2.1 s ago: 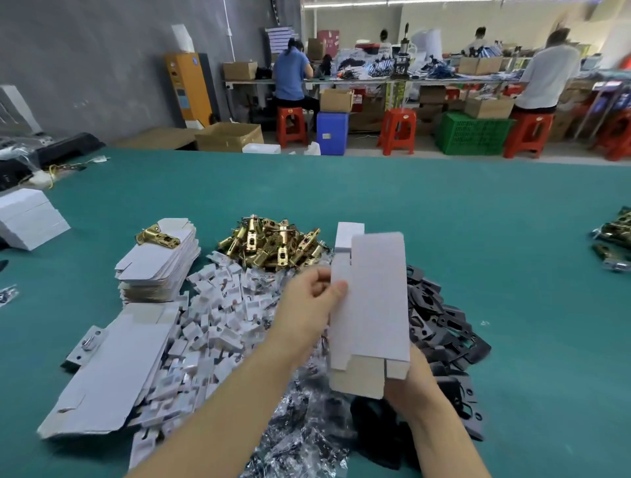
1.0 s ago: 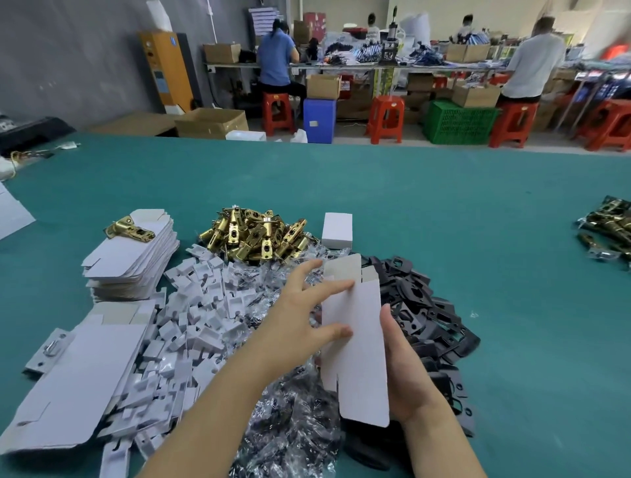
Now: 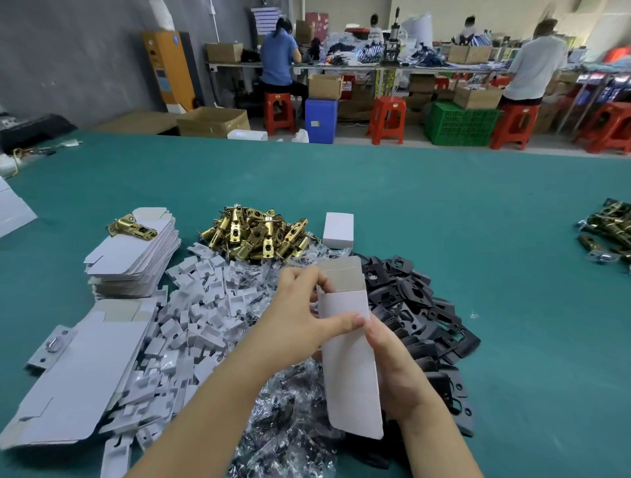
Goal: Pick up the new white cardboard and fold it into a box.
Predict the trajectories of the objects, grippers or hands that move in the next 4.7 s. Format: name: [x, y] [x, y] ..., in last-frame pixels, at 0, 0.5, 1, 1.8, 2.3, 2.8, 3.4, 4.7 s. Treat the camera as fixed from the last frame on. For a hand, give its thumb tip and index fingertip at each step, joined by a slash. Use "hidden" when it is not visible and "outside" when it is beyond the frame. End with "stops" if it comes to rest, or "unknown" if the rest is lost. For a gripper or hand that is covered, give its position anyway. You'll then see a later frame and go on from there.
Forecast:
white cardboard box: [349, 345] [336, 334] [321, 345] [316, 362] [320, 364] [321, 370] [332, 374] [337, 360]
left hand: [367, 316]/[337, 290] [330, 304]/[335, 294] [320, 311]/[319, 291] [301, 316]/[306, 313] [304, 317]/[306, 308] [305, 320]/[317, 306] [323, 297]/[318, 313] [326, 287]/[344, 278]
right hand: [351, 321]/[325, 302] [344, 314]/[342, 294] [339, 323]/[339, 292] [338, 324]/[329, 307] [343, 318]/[346, 287] [341, 320]/[336, 309] [345, 315]/[339, 307] [341, 330]/[330, 296]

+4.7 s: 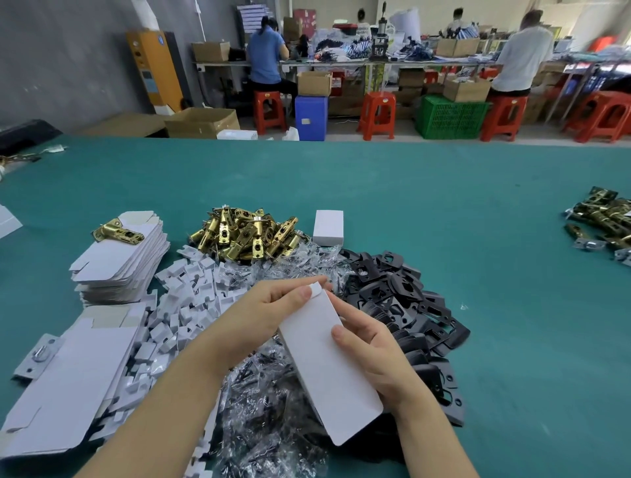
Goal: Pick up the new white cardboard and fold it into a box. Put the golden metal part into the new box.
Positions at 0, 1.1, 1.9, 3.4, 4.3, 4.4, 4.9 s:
white cardboard box: [325, 357] [327, 362] [342, 344] [325, 300] [321, 303] stops
golden metal latch: [224, 227] [224, 227] [224, 227] [231, 213] [295, 199] [306, 223] [310, 257]
left hand: [312, 285]/[330, 276] [311, 285]/[333, 283] [296, 323]/[328, 280] [233, 213]/[231, 204] [272, 168]/[279, 152] [286, 193]/[295, 179] [302, 229]/[312, 222]
right hand: [329, 327]/[318, 293] [327, 327]/[316, 295] [341, 313]/[340, 288] [333, 318]/[333, 295] [328, 317]/[326, 296] [326, 314]/[325, 295] [331, 312]/[323, 294]

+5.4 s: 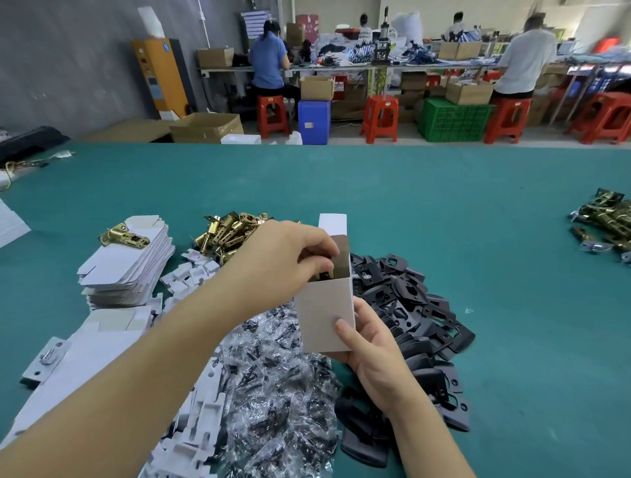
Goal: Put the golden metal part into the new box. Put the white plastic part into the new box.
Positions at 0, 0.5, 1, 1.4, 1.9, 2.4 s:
left hand: [329, 259]/[337, 252] [324, 268]/[336, 273] [233, 287]/[234, 291] [238, 310]/[235, 292] [229, 301]/[224, 310] [236, 268]/[239, 273]

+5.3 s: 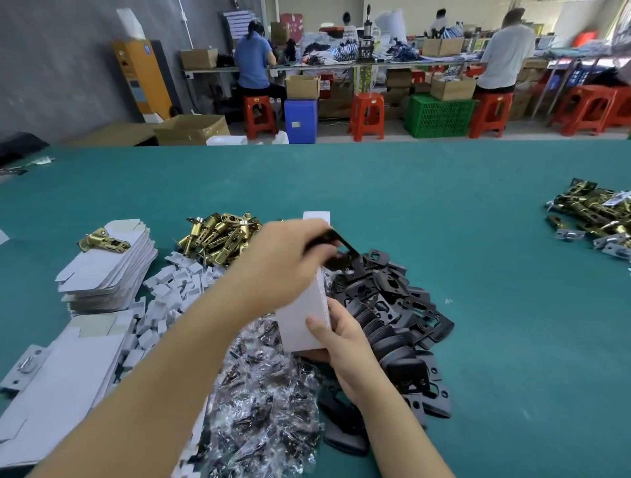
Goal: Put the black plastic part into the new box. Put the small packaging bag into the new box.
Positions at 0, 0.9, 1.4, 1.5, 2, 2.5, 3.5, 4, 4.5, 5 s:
white cardboard box: [303, 315] [300, 308] [306, 304] [307, 306] [321, 291] [326, 289] [305, 301] [310, 300] [305, 303] [305, 307]
black plastic part: [335, 249] [296, 265] hidden hidden hidden hidden hidden hidden hidden hidden
small clear bag of screws: hidden hidden hidden hidden hidden [250, 313] [296, 252] [300, 261] [303, 269] [311, 270]
left hand: [332, 247]/[337, 250] [289, 252]/[298, 254] [310, 275]/[310, 286] [314, 282]/[311, 294] [268, 247]/[275, 255] [253, 319]/[258, 302] [277, 238]/[283, 234] [301, 258]/[305, 259] [293, 263]/[294, 263] [311, 279]/[303, 277]
right hand: [303, 317]/[303, 301] [303, 318]/[305, 298] [306, 315]/[307, 293] [308, 315]/[308, 292] [322, 305]/[323, 288] [327, 306]/[329, 288] [308, 313]/[309, 291] [311, 309]/[311, 287] [304, 315]/[307, 292] [305, 314]/[306, 289]

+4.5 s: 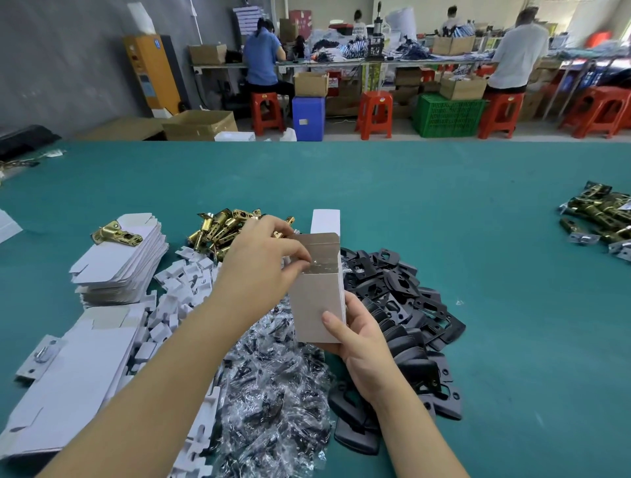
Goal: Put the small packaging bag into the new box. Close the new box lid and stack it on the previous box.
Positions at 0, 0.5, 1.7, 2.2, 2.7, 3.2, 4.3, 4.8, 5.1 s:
white cardboard box: [318, 301] [318, 304] [314, 309] [313, 313] stops
left hand: [307, 260]/[308, 261] [326, 277]/[318, 275] [293, 265]/[302, 256] [306, 276]/[313, 262] [304, 279]/[321, 281] [298, 297]/[331, 292] [300, 315]/[309, 273] [295, 320]/[305, 287] [293, 324]/[300, 294]
right hand: [318, 312]/[320, 290] [319, 311]/[319, 287] [334, 312]/[330, 284] [332, 311]/[327, 284] [335, 304]/[331, 284] [337, 306]/[331, 287] [332, 305]/[333, 275] stops

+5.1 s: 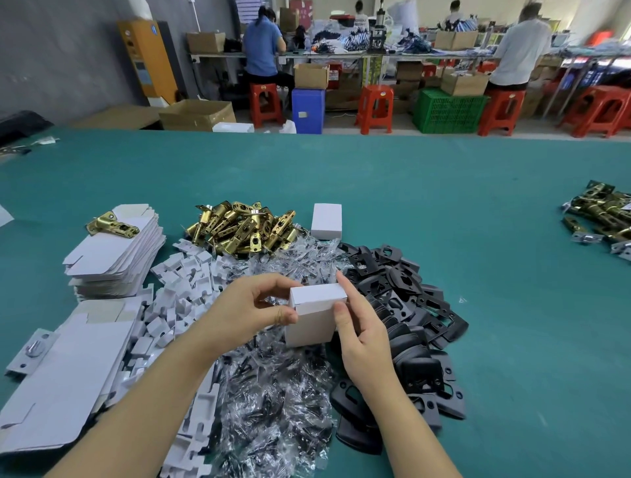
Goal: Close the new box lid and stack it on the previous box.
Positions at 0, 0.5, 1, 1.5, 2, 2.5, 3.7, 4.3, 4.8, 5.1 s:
white cardboard box: [314, 314] [313, 316] [317, 319] [316, 318] [313, 319] [313, 321] [313, 318] [313, 317] [324, 243] [337, 200]
left hand: [295, 320]/[302, 289] [304, 306]/[328, 282] [318, 305]/[324, 282] [308, 306]/[319, 274] [308, 300]/[317, 281] [307, 298]/[314, 283] [299, 309]/[324, 286] [315, 317]/[324, 262] [313, 239]/[315, 222] [327, 209]/[329, 198]
right hand: [336, 303]/[336, 272] [335, 306]/[330, 279] [337, 308]/[339, 278] [338, 307]/[340, 277] [339, 303]/[334, 280] [342, 303]/[335, 283] [341, 307]/[336, 289] [333, 310]/[331, 291] [364, 288]/[361, 276] [359, 291]/[358, 277]

